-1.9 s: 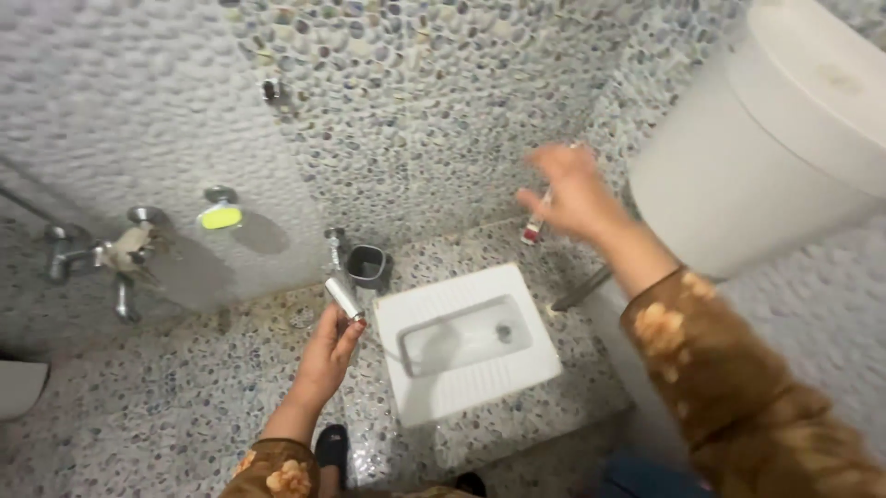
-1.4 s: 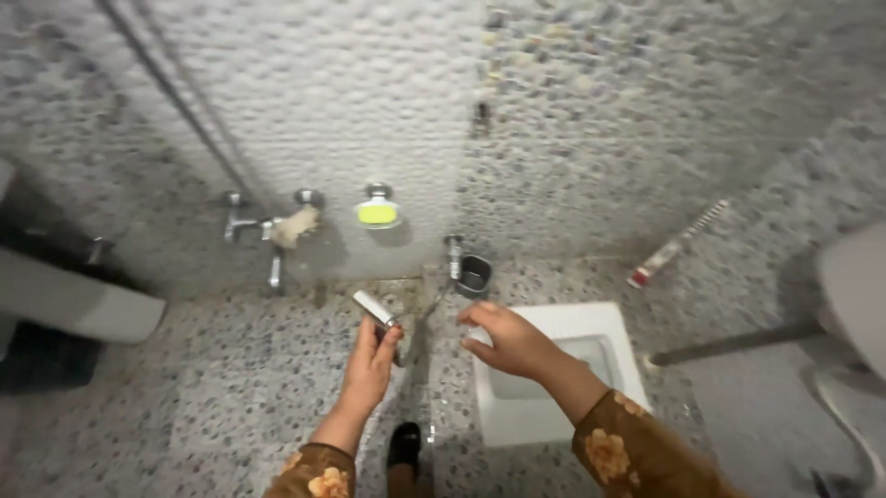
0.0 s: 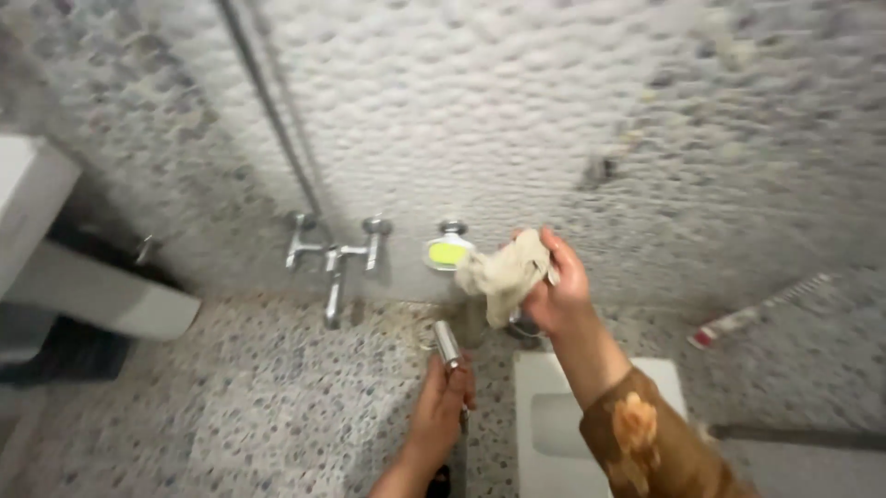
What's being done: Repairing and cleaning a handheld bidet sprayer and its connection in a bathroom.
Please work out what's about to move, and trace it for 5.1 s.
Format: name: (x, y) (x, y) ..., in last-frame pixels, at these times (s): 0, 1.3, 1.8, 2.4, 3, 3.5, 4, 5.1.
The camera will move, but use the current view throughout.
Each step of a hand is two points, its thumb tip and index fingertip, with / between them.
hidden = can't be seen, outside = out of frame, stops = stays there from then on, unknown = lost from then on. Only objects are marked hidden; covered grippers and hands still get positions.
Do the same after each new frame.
chrome bidet sprayer with hose: (447, 346) outside outside outside outside outside (798, 453) (845, 443)
off-white cleaning cloth: (507, 273) outside outside (781, 457) outside outside outside outside
left hand: (462, 370)/(471, 360) outside outside outside outside outside (828, 496)/(842, 468) (856, 473)/outside
right hand: (552, 231)/(515, 232) outside outside (827, 424)/(797, 423) outside outside outside outside/(811, 456)

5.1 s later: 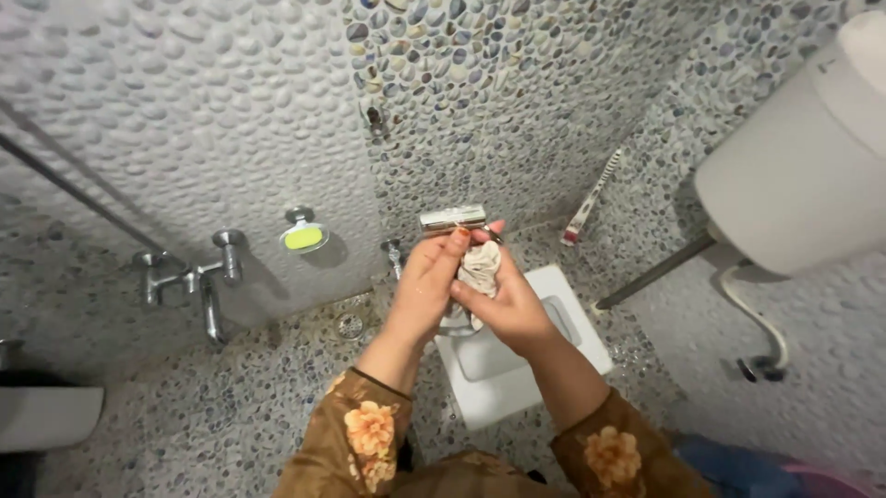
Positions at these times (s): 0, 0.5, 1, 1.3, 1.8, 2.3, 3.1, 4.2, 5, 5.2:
chrome bidet sprayer with hose: (453, 221) (470, 204) (491, 224) (449, 219) (514, 282) (447, 224) (454, 258) (473, 288) (441, 312) (440, 322)
off-white cleaning cloth: (479, 270) (483, 270) (514, 248) (493, 245) (495, 235) (461, 254) (495, 249) (465, 266) (445, 249) (435, 267)
left hand: (459, 234)/(486, 246) (466, 253)/(483, 246) (489, 276)/(479, 261) (456, 270)/(457, 263) (471, 288)/(482, 322) (425, 264)/(459, 291) (452, 291)/(443, 309) (466, 320)/(442, 327) (457, 317)/(449, 325) (451, 321)/(447, 320)
right hand: (464, 282)/(462, 242) (468, 285)/(470, 253) (544, 227)/(519, 206) (494, 243)/(484, 228) (501, 204)/(483, 244) (446, 247)/(462, 229) (479, 228)/(483, 220) (463, 229)/(466, 257) (440, 260)/(443, 240) (431, 274)/(438, 248)

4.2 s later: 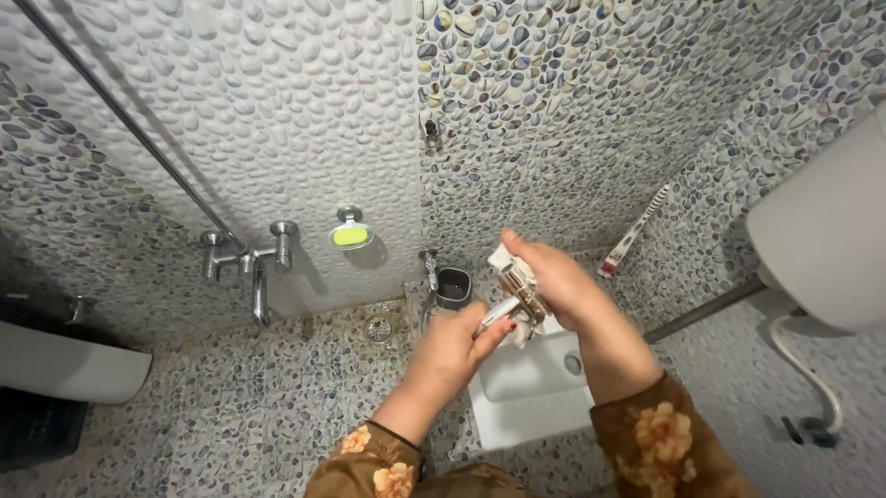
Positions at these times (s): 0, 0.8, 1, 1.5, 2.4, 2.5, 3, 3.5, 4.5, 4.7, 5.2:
chrome bidet sprayer with hose: (516, 295) (483, 315) (481, 324) (492, 308) (500, 317) (519, 309) (466, 259) (407, 241) (371, 219) (352, 228) (345, 204)
off-white cleaning cloth: (509, 274) (495, 254) (484, 269) (495, 262) (510, 276) (505, 279) (490, 262) (451, 297) (445, 281) (446, 285) (425, 294)
left hand: (507, 326)/(482, 330) (499, 321)/(489, 329) (492, 325)/(488, 324) (503, 320)/(483, 333) (509, 333)/(487, 340) (506, 333)/(487, 344) (453, 293)/(473, 321) (408, 267)/(440, 263) (409, 251)/(431, 252) (394, 247)/(420, 265) (377, 233)/(405, 239)
right hand: (511, 237)/(511, 265) (489, 263)/(493, 245) (479, 276)/(489, 251) (504, 260)/(493, 245) (500, 267)/(496, 262) (511, 254)/(496, 263) (487, 280)/(485, 258) (457, 304)/(460, 279) (432, 293)/(426, 267) (455, 261)/(435, 253) (410, 310)/(407, 298)

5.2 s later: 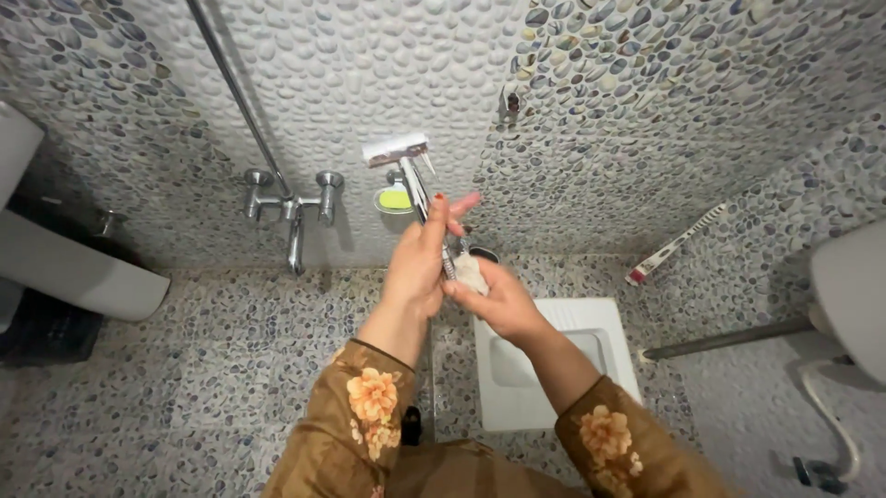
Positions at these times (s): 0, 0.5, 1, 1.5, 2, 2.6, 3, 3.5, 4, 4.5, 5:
chrome bidet sprayer with hose: (406, 165) (329, 178) (312, 193) (301, 192) (287, 183) (280, 204) (318, 221) (385, 281) (375, 310) (352, 355) (328, 378)
off-white cleaning cloth: (469, 274) (443, 274) (434, 285) (413, 300) (400, 307) (390, 308) (449, 302) (412, 306) (399, 327) (378, 330) (363, 368)
left hand: (436, 202)/(460, 213) (364, 199)/(398, 224) (353, 219)/(379, 232) (340, 231)/(359, 243) (316, 225)/(340, 238) (301, 236)/(333, 250) (361, 268)/(357, 277) (407, 325)/(406, 319) (405, 338)/(398, 335) (383, 362)/(384, 359) (367, 394)/(370, 389)
right hand: (452, 287)/(450, 274) (440, 273)/(432, 235) (420, 309)/(414, 277) (404, 313)/(394, 294) (392, 333)/(383, 306) (380, 332)/(367, 305) (443, 320)/(436, 301) (419, 319)/(401, 297) (400, 330)/(387, 317) (379, 330)/(365, 317) (366, 371)/(344, 360)

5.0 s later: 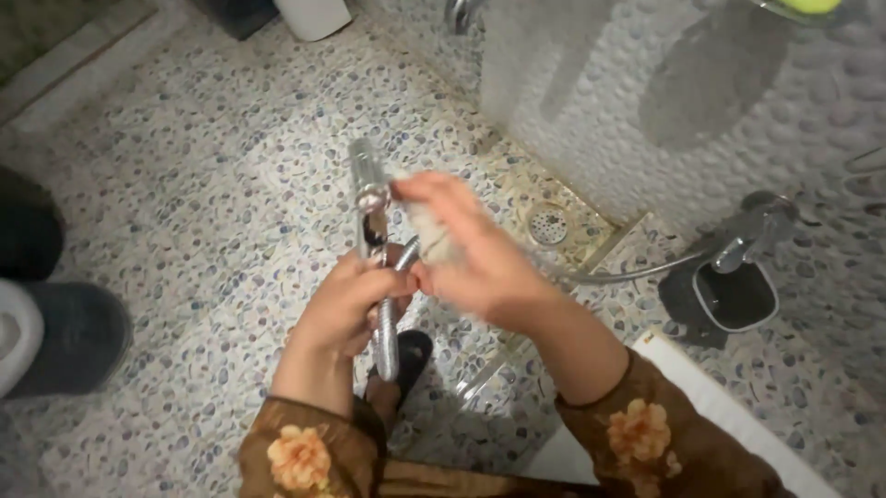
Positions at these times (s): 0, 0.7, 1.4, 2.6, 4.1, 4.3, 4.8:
chrome bidet sprayer with hose: (370, 203) (324, 212) (258, 208) (269, 215) (355, 187) (350, 190) (351, 193)
off-white cleaning cloth: (432, 232) (484, 275) (389, 250) (483, 265) (482, 275) (513, 283) (530, 270)
left hand: (403, 285)/(415, 282) (383, 295)/(396, 295) (343, 294)/(359, 293) (361, 266)/(369, 255) (430, 247)/(439, 202) (426, 244)/(435, 204) (428, 252)/(434, 209)
right hand: (433, 241)/(414, 187) (477, 295)/(480, 267) (378, 267)/(375, 232) (457, 272)/(481, 258) (474, 280)/(481, 260) (511, 285)/(513, 268) (524, 274)/(524, 255)

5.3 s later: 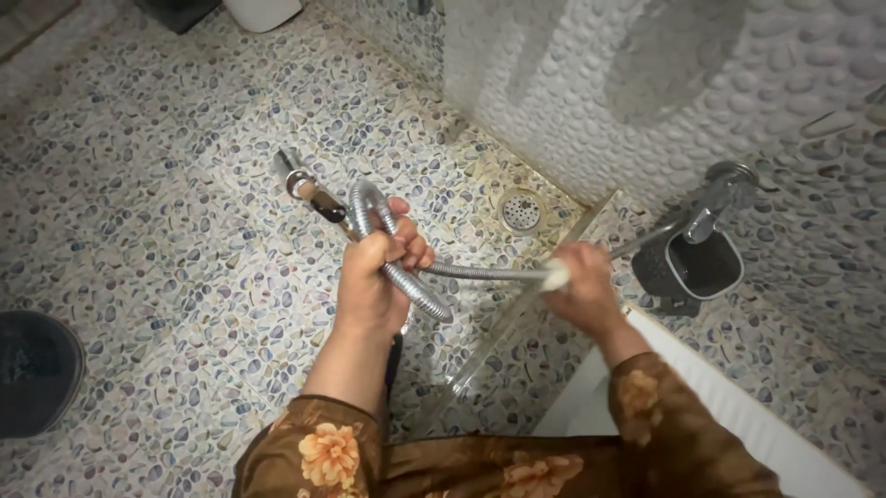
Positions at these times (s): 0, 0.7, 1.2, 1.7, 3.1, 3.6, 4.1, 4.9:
chrome bidet sprayer with hose: (307, 190) (291, 183) (296, 187) (312, 191) (539, 248) (552, 238) (558, 241) (556, 247)
off-white cleaning cloth: (555, 274) (526, 272) (611, 249) (612, 267) (740, 214) (736, 214) (743, 185) (707, 270)
left hand: (395, 246)/(402, 207) (382, 243)/(396, 206) (389, 244)/(404, 205) (403, 254)/(418, 214) (548, 316)/(530, 263) (556, 307)/(538, 259) (562, 312)/(542, 265) (561, 314)/(532, 256)
right hand: (545, 283)/(549, 263) (525, 269)/(525, 260) (624, 245)/(622, 235) (620, 266)/(614, 251) (750, 219)/(754, 210) (745, 218)/(749, 203) (754, 196)/(755, 184) (745, 251)/(746, 240)

